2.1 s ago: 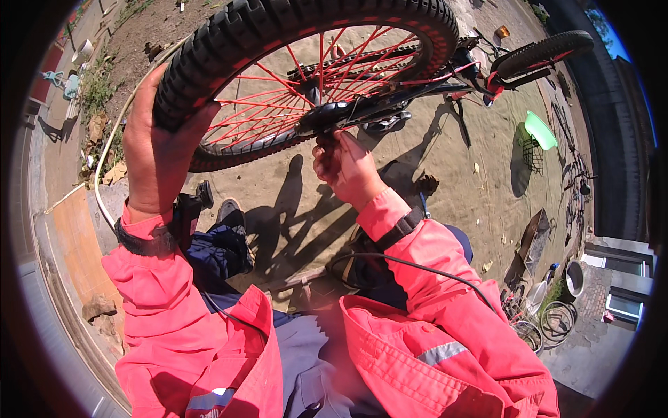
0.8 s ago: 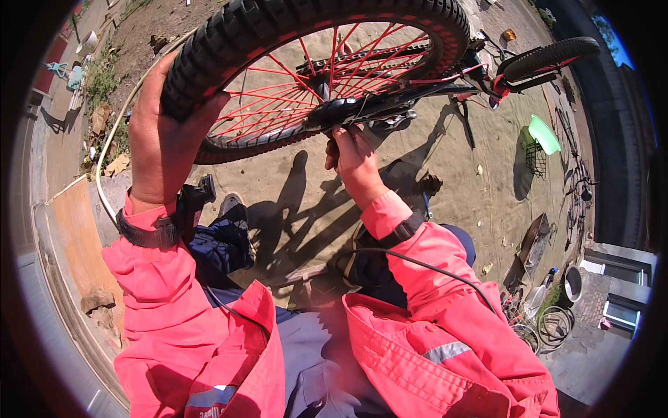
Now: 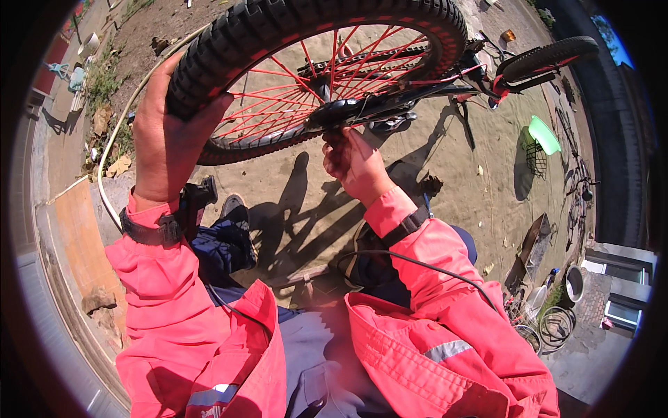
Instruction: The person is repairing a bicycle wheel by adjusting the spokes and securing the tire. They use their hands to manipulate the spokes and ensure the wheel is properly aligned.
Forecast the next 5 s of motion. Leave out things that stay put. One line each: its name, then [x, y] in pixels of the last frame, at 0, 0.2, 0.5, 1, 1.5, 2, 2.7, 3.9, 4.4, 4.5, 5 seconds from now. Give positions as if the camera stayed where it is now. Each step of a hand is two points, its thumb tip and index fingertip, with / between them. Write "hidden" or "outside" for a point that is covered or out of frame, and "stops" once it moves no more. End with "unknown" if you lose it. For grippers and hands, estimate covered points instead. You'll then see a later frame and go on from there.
bicycle rear wheel with red spokes: [318, 77] [318, 77] [317, 77] [307, 87] stops
small metal nut: hidden hidden hidden [373, 128] [412, 124] [332, 179] [269, 192] [262, 178] [248, 213] [253, 217] [246, 221]
left hand: [222, 95]/[194, 53] [219, 100]/[190, 50] [217, 102]/[185, 49] [192, 91]/[172, 45] [57, 112]/[75, 88] [40, 152]/[47, 141] [140, 208]/[140, 205] [217, 234]/[219, 237] [226, 212]/[227, 212] [227, 212]/[228, 212] [224, 222]/[222, 220]
right hand: [346, 125]/[329, 135] [352, 123]/[330, 135] [357, 123]/[337, 137] [383, 122]/[366, 133] [427, 118]/[410, 123] [329, 177]/[333, 180] [269, 200]/[271, 193] [260, 192]/[262, 182] [255, 226]/[251, 219] [259, 231]/[254, 223] [250, 238]/[252, 227]

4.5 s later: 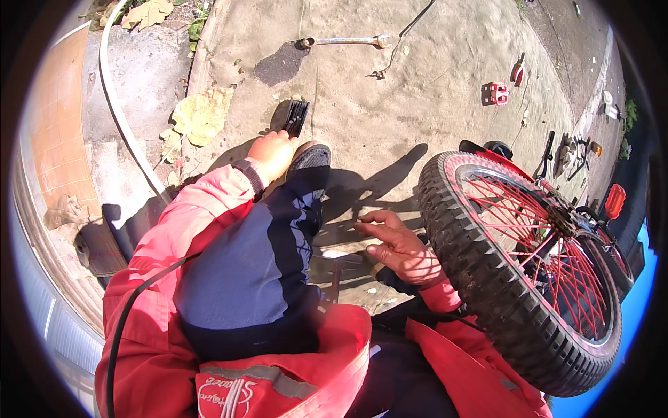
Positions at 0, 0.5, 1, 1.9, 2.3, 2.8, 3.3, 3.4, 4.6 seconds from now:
small metal nut: [358, 219] [356, 232] [376, 289] [529, 343] [528, 322] [519, 321] [505, 308] [502, 304] hidden
small metal cable clamp bolt: hidden hidden [215, 142] [524, 334] [511, 316] [507, 311] [488, 291] [488, 291] [486, 286]
left hand: [292, 148]/[290, 144] [281, 157]/[277, 151] [210, 154]/[212, 139] [528, 333]/[525, 332] [513, 315]/[513, 311] [508, 312]/[508, 305] [491, 289]/[493, 287] [480, 280]/[484, 278] [487, 292]/[496, 275]
right hand: [365, 250]/[356, 227] [364, 271]/[356, 236] [378, 326]/[366, 290] [511, 364]/[524, 337] [508, 339]/[523, 323] [499, 333]/[515, 328] [492, 316]/[505, 314] [491, 313]/[504, 309] [471, 298]/[483, 294]

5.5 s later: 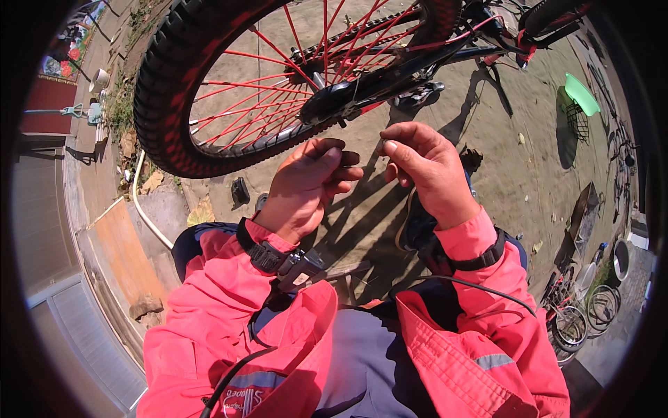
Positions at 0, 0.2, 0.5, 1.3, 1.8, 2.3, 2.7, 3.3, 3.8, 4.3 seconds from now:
small metal cable clamp bolt: [340, 153] [334, 154] [335, 148] [320, 130] [331, 127] [338, 113] [346, 106] [348, 103] stops
left hand: [333, 153]/[339, 142] [331, 148]/[336, 139] [330, 144]/[334, 138] [314, 134]/[313, 126] [324, 130]/[329, 117] [329, 118]/[333, 106] [340, 109]/[341, 99] [339, 106]/[342, 96] [339, 105]/[338, 102] [344, 102]/[342, 98]
right hand: [390, 144]/[382, 134] [392, 141]/[382, 131] [392, 141]/[382, 129] [352, 95]/[351, 98] [362, 78]/[352, 83] [367, 76]/[358, 82] [367, 79]/[356, 84] [362, 80]/[354, 84] [358, 82]/[350, 82] [356, 81]/[350, 84]

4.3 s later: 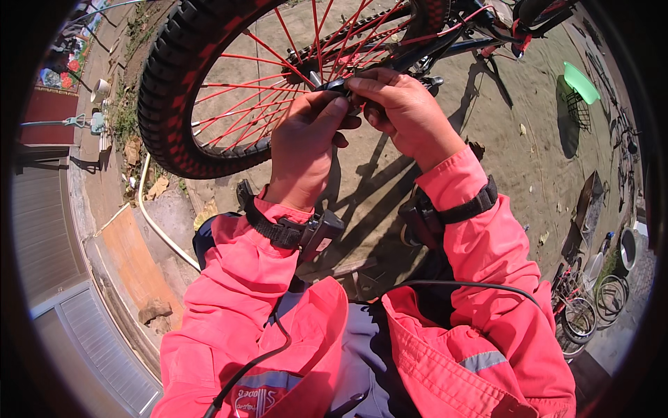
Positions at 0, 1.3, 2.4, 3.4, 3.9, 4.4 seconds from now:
small metal cable clamp bolt: [348, 97] [341, 97] [345, 97] [345, 98] [362, 96] [379, 94]
left hand: [340, 99]/[339, 95] [335, 100]/[335, 89] [340, 101]/[342, 82] [340, 101]/[340, 89] [349, 105]/[352, 81] [369, 92]/[373, 80]
right hand: [351, 77]/[345, 82] [346, 82]/[340, 86] [350, 86]/[344, 88] [361, 83]/[357, 87] [377, 87]/[367, 84] [395, 97]/[386, 89]

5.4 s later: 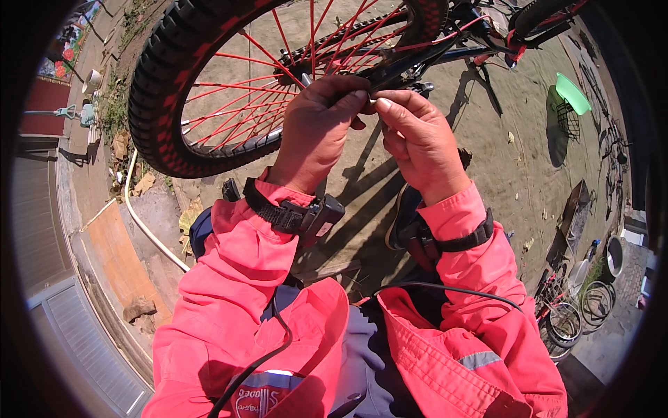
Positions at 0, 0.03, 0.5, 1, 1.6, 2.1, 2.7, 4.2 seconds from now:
small metal cable clamp bolt: [369, 98] [370, 98] [369, 99] [370, 98] [368, 97] [366, 95] [365, 97] [356, 97]
left hand: [361, 93]/[364, 83] [361, 93]/[365, 83] [360, 93]/[365, 84] [361, 95]/[365, 85] [358, 91]/[363, 80] [357, 89]/[360, 79] [356, 89]/[360, 78] [349, 93]/[349, 84]
right hand: [383, 101]/[375, 94] [383, 101]/[375, 94] [383, 99]/[376, 94] [386, 96]/[376, 93] [386, 98]/[375, 92] [382, 101]/[372, 92] [380, 104]/[370, 97] [365, 91]/[358, 85]

